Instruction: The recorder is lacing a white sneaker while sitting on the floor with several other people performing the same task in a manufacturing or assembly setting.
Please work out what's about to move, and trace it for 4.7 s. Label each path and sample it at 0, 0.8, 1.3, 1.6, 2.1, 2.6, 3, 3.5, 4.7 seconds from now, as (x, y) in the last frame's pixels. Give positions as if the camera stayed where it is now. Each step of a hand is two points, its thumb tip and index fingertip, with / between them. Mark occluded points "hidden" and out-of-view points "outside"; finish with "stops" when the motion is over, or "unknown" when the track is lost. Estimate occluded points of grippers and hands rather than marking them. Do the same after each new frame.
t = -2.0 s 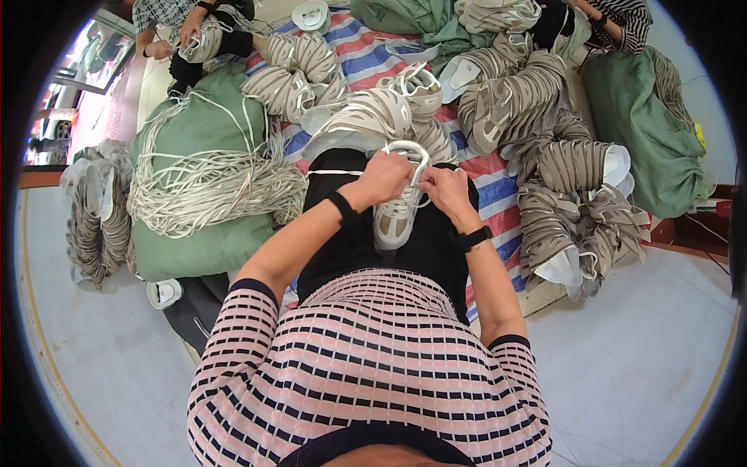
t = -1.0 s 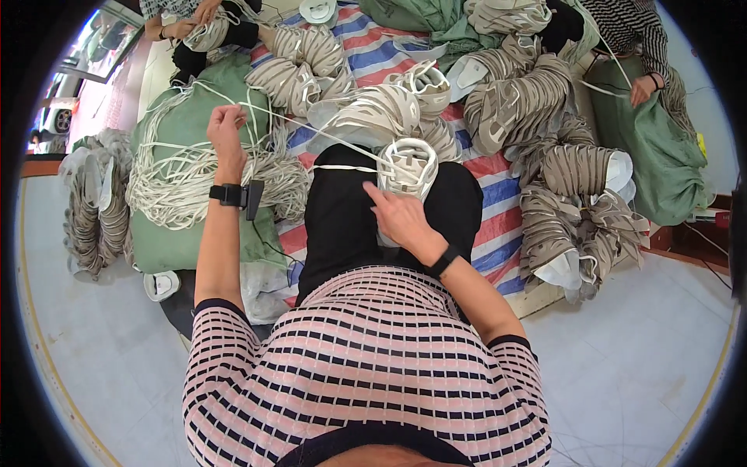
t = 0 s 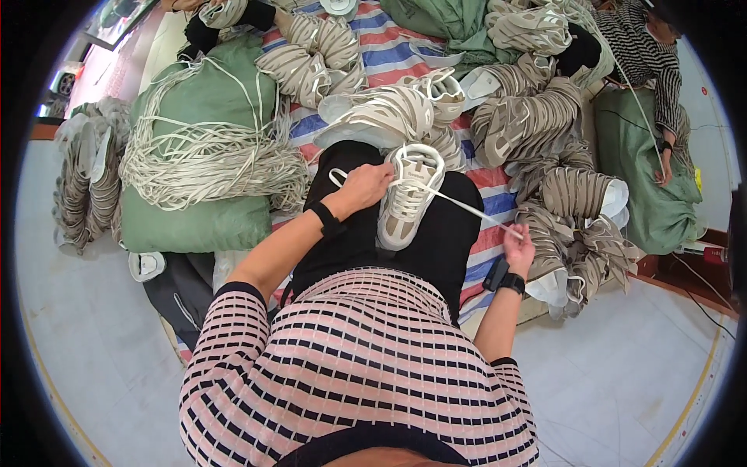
white and beige sneaker upper: (409, 198) (405, 201) (413, 201) (416, 200) (425, 202) (415, 203) (413, 201) (409, 201) (398, 193)
white shoelace: (420, 187) (403, 175) (403, 181) (419, 184) (419, 187) (420, 195) (416, 193) (418, 192) (404, 177)
left hand: (390, 174)/(388, 173) (398, 179)/(390, 182) (391, 188)/(383, 172) (390, 176)/(387, 171) (404, 185)/(402, 176) (416, 178)/(420, 176) (419, 182)/(422, 177) (418, 182)/(421, 177) (362, 202)/(365, 196)
right hand: (528, 229)/(524, 221) (406, 176)/(400, 167) (401, 179)/(399, 172) (473, 175)/(471, 176) (478, 178)/(468, 180) (428, 191)/(426, 197) (424, 187)/(426, 195) (424, 185)/(429, 192) (420, 206)/(421, 157)

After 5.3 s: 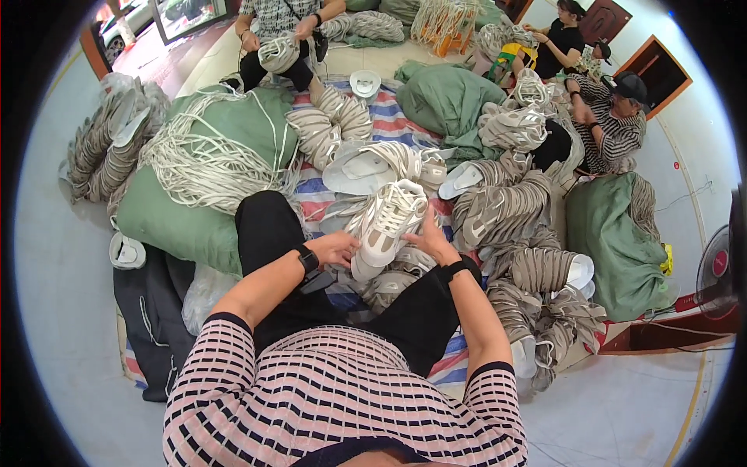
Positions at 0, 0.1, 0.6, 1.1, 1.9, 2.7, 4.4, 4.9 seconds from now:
white and beige sneaker upper: (390, 224) (393, 221) (402, 186) (421, 177) (422, 244) (433, 219) hidden hidden
white shoelace: (394, 214) (396, 209) (404, 176) (409, 193) (419, 225) (457, 194) hidden hidden
stack of nested sneaker uppers: (376, 167) (376, 167) (376, 167) (378, 205) (388, 200) (424, 206) (404, 202) (404, 202)
white and beige sneaker upper: hidden hidden (387, 232) (411, 270) (404, 291) (404, 291) (373, 288) (388, 290)
left hand: (364, 249)/(360, 243) (365, 241)/(368, 242) (380, 229)/(380, 216) (370, 310)/(383, 280) (363, 273)/(362, 265) (438, 195)/(438, 182) (401, 225)/(387, 236) (406, 254)/(393, 237)
right hand: (406, 238)/(432, 199) (406, 241)/(427, 207) (427, 209)/(427, 182) (454, 175)/(450, 161) (443, 229)/(444, 199) (468, 235)/(473, 222) (422, 242)/(414, 230) (423, 248)/(418, 237)

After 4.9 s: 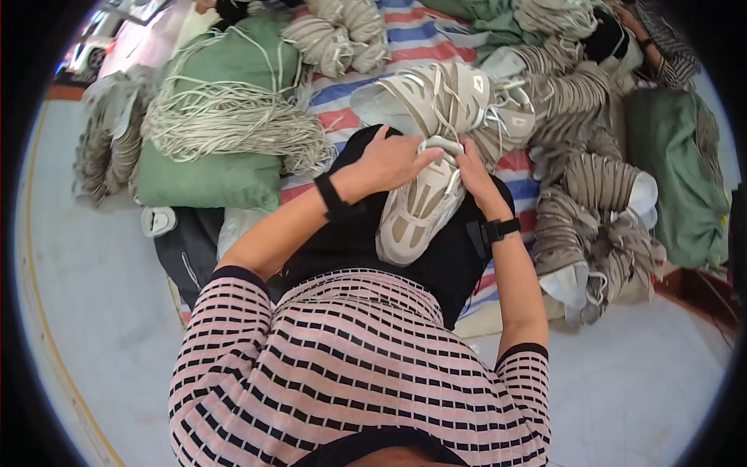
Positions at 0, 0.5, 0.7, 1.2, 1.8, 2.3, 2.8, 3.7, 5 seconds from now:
white and beige sneaker upper: (423, 201) (441, 205) (442, 202) (432, 197) (416, 186) (423, 190) (415, 200) stops
white shoelace: hidden hidden hidden hidden hidden (265, 119) (316, 167) (459, 183) (459, 233)
left hand: (434, 161)/(419, 140) (328, 121)/(325, 119) (223, 137)/(219, 135) (228, 143)/(224, 134) (215, 140)/(211, 138) (272, 144)/(270, 138) (321, 176)/(318, 166) (283, 143)/(281, 146) (346, 193)/(348, 196)
right hand: (458, 151)/(452, 137) (467, 163)/(465, 146) (472, 161)/(470, 143) (456, 165)/(457, 157) (445, 148)/(450, 136) (457, 152)/(463, 143) (389, 226)/(385, 219) (647, 275)/(640, 281) (592, 270)/(590, 274)

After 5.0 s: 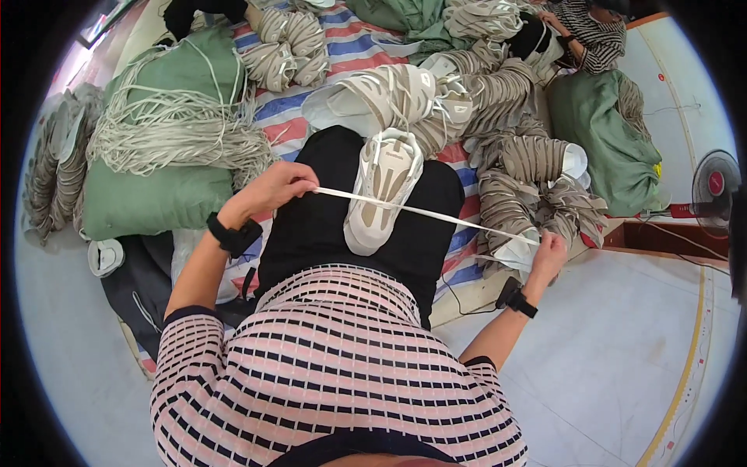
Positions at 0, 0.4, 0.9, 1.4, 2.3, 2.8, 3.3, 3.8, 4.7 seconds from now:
white shoelace: (423, 212) (382, 181) (408, 206) (379, 202) (380, 201) (381, 201) (387, 201) (380, 199) (375, 208)
left hand: (314, 187)/(315, 191) (388, 187)/(386, 181) (359, 190)/(355, 188) (369, 195)/(374, 198) (369, 189)/(360, 179) (374, 192)/(358, 185) (377, 195)/(363, 185) (374, 191)/(362, 182) (364, 203)/(358, 199)
right hand: (544, 228)/(542, 233) (400, 181)/(389, 172) (462, 218)/(467, 222) (389, 204)/(387, 204) (394, 201)/(394, 197) (394, 202)/(395, 201) (399, 203)/(400, 202) (392, 200)/(391, 197) (391, 208)/(391, 208)

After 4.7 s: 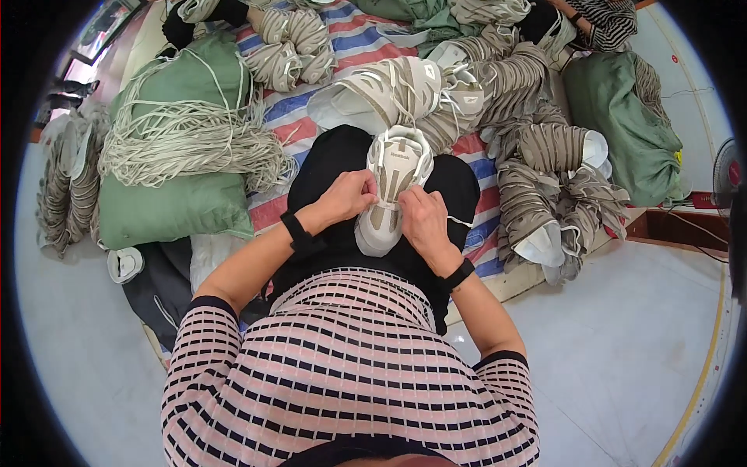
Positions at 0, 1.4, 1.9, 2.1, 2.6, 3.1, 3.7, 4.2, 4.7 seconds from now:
white shoelace: (388, 204) (352, 160) (343, 178) (317, 109) (354, 124) (379, 111) (385, 206) (392, 171) (396, 174)
left hand: (376, 199)/(370, 195) (272, 132)/(268, 128) (140, 112)/(142, 122) (305, 70)/(313, 74) (315, 70)/(320, 64) (278, 102)/(283, 100) (318, 68)/(329, 58) (420, 52)/(430, 62) (429, 69)/(436, 73)
right hand: (403, 204)/(403, 203) (400, 197)/(405, 192) (372, 169)/(361, 160) (352, 122)/(337, 117) (428, 121)/(417, 127) (697, 179)/(688, 158) (553, 102)/(534, 91) (453, 54)/(441, 43) (449, 68)/(442, 53)

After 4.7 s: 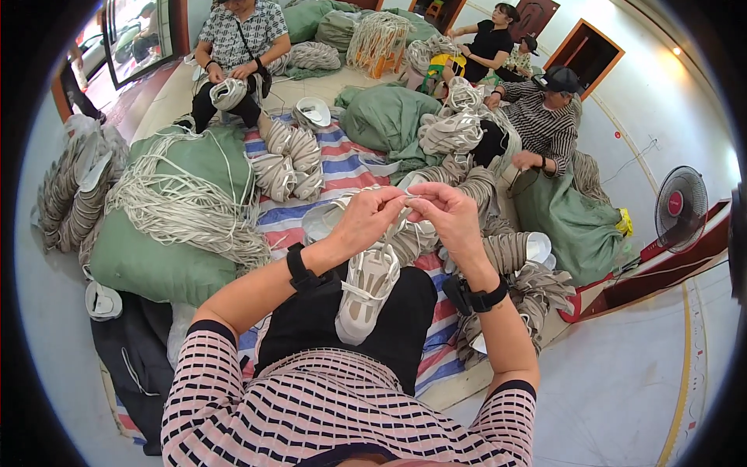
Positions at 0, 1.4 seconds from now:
white shoelace: (376, 274) (376, 250)
left hand: (402, 201)/(406, 203) (399, 157)/(411, 163)
right hand: (415, 200)/(411, 189) (413, 156)/(392, 154)

